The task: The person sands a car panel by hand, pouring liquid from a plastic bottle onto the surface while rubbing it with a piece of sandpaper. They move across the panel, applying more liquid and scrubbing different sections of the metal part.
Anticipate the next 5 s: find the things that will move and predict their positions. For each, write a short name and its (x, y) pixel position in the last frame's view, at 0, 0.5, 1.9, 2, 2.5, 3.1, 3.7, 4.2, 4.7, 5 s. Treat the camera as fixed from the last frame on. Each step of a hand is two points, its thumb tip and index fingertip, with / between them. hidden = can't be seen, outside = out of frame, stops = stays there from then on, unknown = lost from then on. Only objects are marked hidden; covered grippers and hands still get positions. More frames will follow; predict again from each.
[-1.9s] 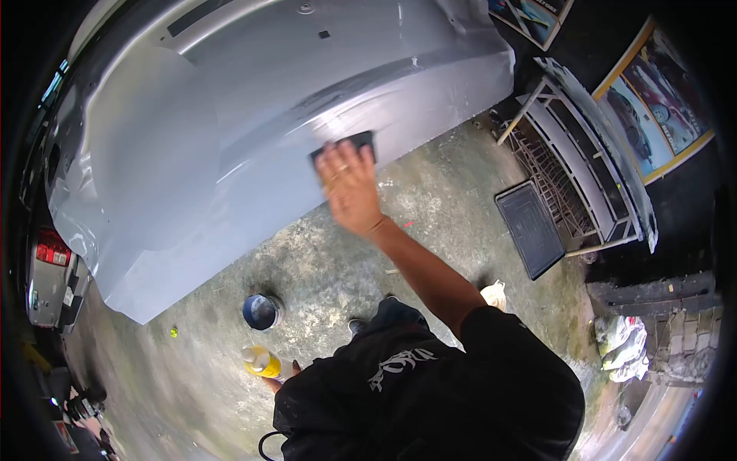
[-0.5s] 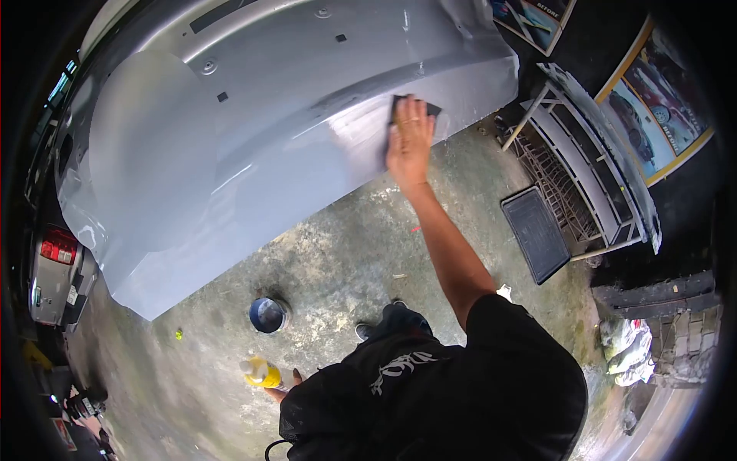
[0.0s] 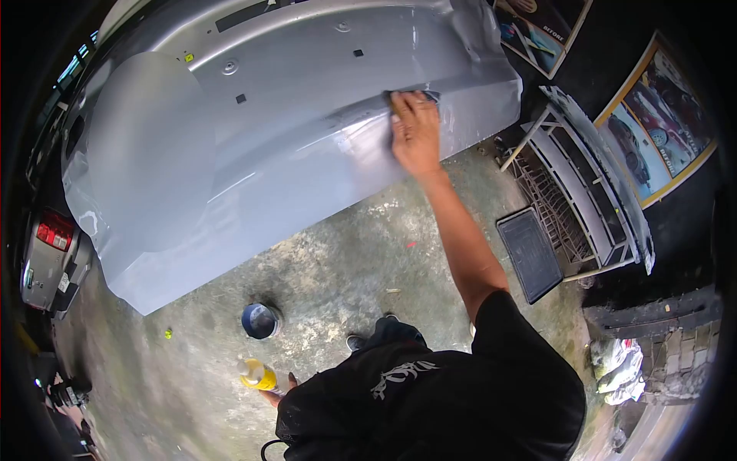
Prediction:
clear plastic bottle with yellow label: hidden hidden (176, 84) (184, 42) outside outside (173, 17) (106, 153) (123, 305) (146, 349)
black sandpaper pad: (412, 100) (401, 76) (291, 38) (283, 46) (280, 38) (296, 40) (290, 50) (318, 62) (364, 79) (368, 89)
right hand: (392, 113)/(392, 91) (379, 87)/(376, 70) (281, 58)/(267, 42) (277, 68)/(263, 50) (271, 66)/(255, 50) (287, 70)/(270, 56) (277, 70)/(270, 50) (340, 80)/(328, 63) (378, 78)/(368, 64) (358, 103)/(362, 78)

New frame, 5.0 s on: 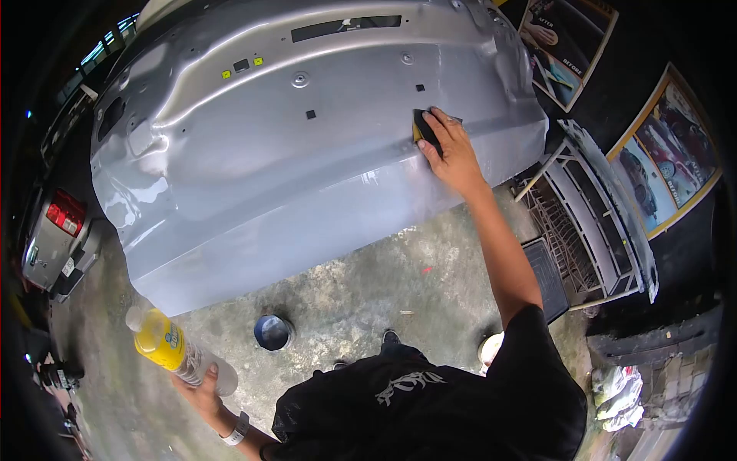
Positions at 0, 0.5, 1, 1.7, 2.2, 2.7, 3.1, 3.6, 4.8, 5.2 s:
clear plastic bottle with yellow label: (180, 355) (202, 356) (205, 349) (205, 353) (203, 341) (220, 161) (221, 123) (138, 169) (126, 308) (204, 231)
black sandpaper pad: (433, 126) (421, 142) (403, 104) (465, 122) (448, 139) (378, 125) (296, 165) (196, 211) (318, 185) (380, 180)
left hand: (211, 363)/(182, 344) (231, 364)/(199, 347) (236, 357)/(205, 339) (235, 361)/(201, 341) (233, 355)/(192, 330) (177, 198)/(192, 127) (188, 108)/(202, 93) (102, 197)/(124, 132) (133, 337)/(102, 295) (167, 268)/(172, 202)
right hand: (424, 137)/(428, 114) (419, 162)/(408, 142) (394, 117)/(388, 97) (453, 131)/(446, 115) (422, 152)/(414, 133) (353, 147)/(346, 126) (291, 184)/(282, 164) (194, 236)/(183, 218) (300, 201)/(294, 178) (365, 198)/(353, 174)

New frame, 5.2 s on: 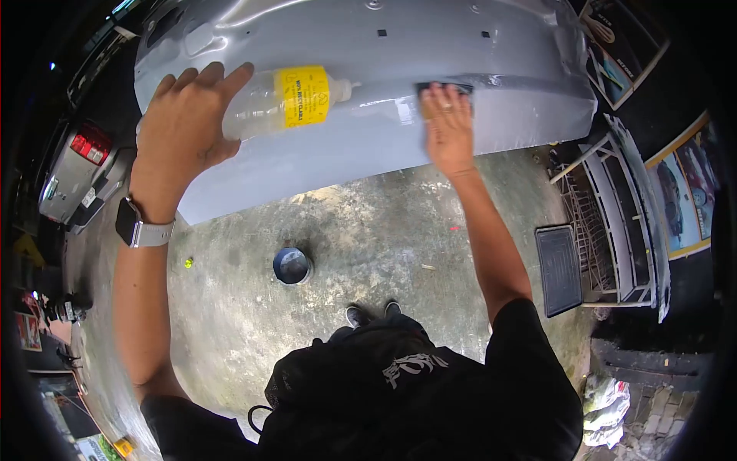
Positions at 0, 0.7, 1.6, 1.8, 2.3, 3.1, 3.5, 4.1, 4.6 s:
clear plastic bottle with yellow label: (267, 101) (302, 80) (266, 83) (310, 56) (234, 44) (113, 165) (96, 192) (77, 215) (95, 192)
black sandpaper pad: (444, 99) (436, 137) (477, 138) (334, 143) (407, 106) (206, 173) (254, 149) (198, 170) (166, 177)
left hand: (214, 137)/(242, 66) (230, 94)/(294, 34) (202, 106)/(246, 40) (246, 59)/(268, 30) (180, 35)/(194, 20) (89, 160)/(90, 153) (77, 187)/(77, 185) (65, 223)/(62, 216) (74, 191)/(74, 185)
right hand: (427, 114)/(419, 89) (425, 154)/(411, 139) (447, 149)/(444, 125) (333, 165)/(317, 145) (384, 113)/(384, 87) (208, 193)/(192, 179) (251, 167)/(230, 153) (203, 185)/(182, 181) (173, 191)/(158, 184)

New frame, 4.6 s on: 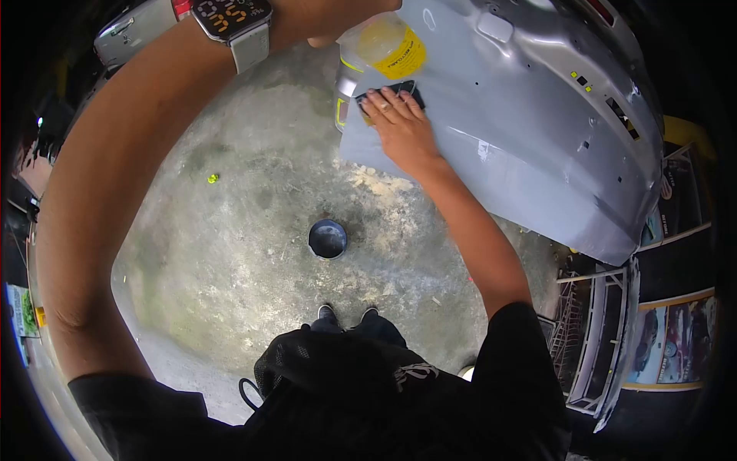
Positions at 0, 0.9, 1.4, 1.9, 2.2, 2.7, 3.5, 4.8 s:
clear plastic bottle with yellow label: (383, 43) (399, 33) (348, 94) (317, 134) (244, 194) (290, 365) (301, 370) (246, 256)
black sandpaper pad: (390, 100) (466, 125) (433, 152) (356, 144) (461, 190) (371, 148) (354, 139) (550, 227)
left hand: (350, 6)/(352, 0) (369, 0)/outside (292, 80)/(300, 68) (247, 148)/(251, 126) (231, 239)/(211, 186) (309, 371)/(278, 369) (321, 373)/(291, 377) (264, 272)/(240, 250)
right hand: (385, 119)/(372, 98) (443, 134)/(438, 110) (429, 172)/(412, 160) (359, 167)/(343, 155) (457, 206)/(439, 194) (373, 169)/(355, 157) (362, 162)/(341, 153) (535, 229)/(551, 217)

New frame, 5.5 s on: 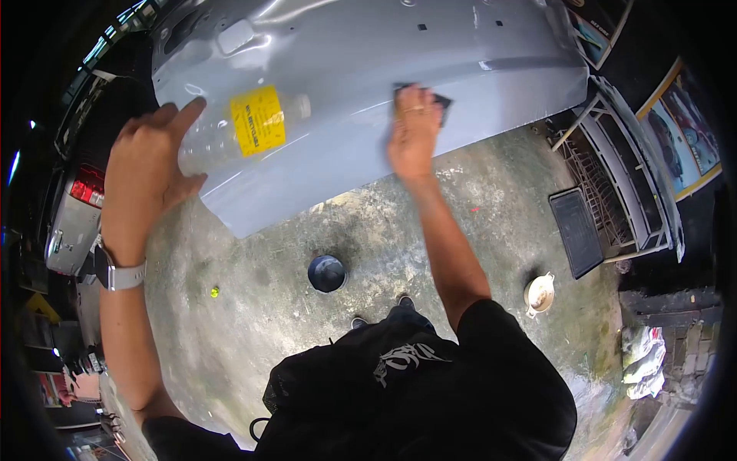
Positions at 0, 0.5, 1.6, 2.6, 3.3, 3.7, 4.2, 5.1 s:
clear plastic bottle with yellow label: (236, 129) (309, 39) (188, 160) (186, 161) (187, 158) (185, 158) stops
black sandpaper pad: (421, 105) (486, 85) (477, 139) (368, 136) (447, 86) (447, 70) (495, 52) (500, 57)
left hand: (185, 170)/(200, 103) (233, 51)/outside (179, 182)/(208, 140) (178, 182)/(209, 139) (178, 182)/(208, 139) (176, 180)/(206, 139) (177, 176)/(203, 138) (172, 175)/(203, 138)
right hand: (401, 114)/(405, 86) (456, 91)/(456, 67) (463, 148)/(471, 129) (360, 159)/(348, 131) (425, 103)/(421, 78) (440, 84)/(431, 65) (487, 56)/(486, 47) (488, 62)/(487, 53)

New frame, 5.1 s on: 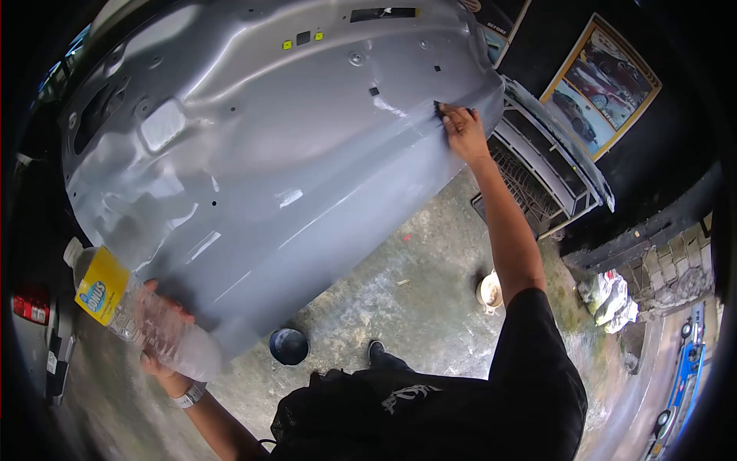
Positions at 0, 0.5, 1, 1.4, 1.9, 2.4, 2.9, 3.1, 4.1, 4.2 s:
black sandpaper pad: (449, 111) (436, 112) (429, 105) (367, 138) (440, 119) (455, 112) (454, 120) (461, 126) (435, 153) (463, 139)
right hand: (438, 119)/(434, 108) (431, 119)/(428, 107) (423, 114)/(417, 101) (368, 158)/(355, 136) (435, 129)/(429, 116) (450, 122)/(442, 110) (452, 127)/(446, 113) (450, 136)/(448, 119) (429, 161)/(429, 140) (446, 145)/(449, 126)

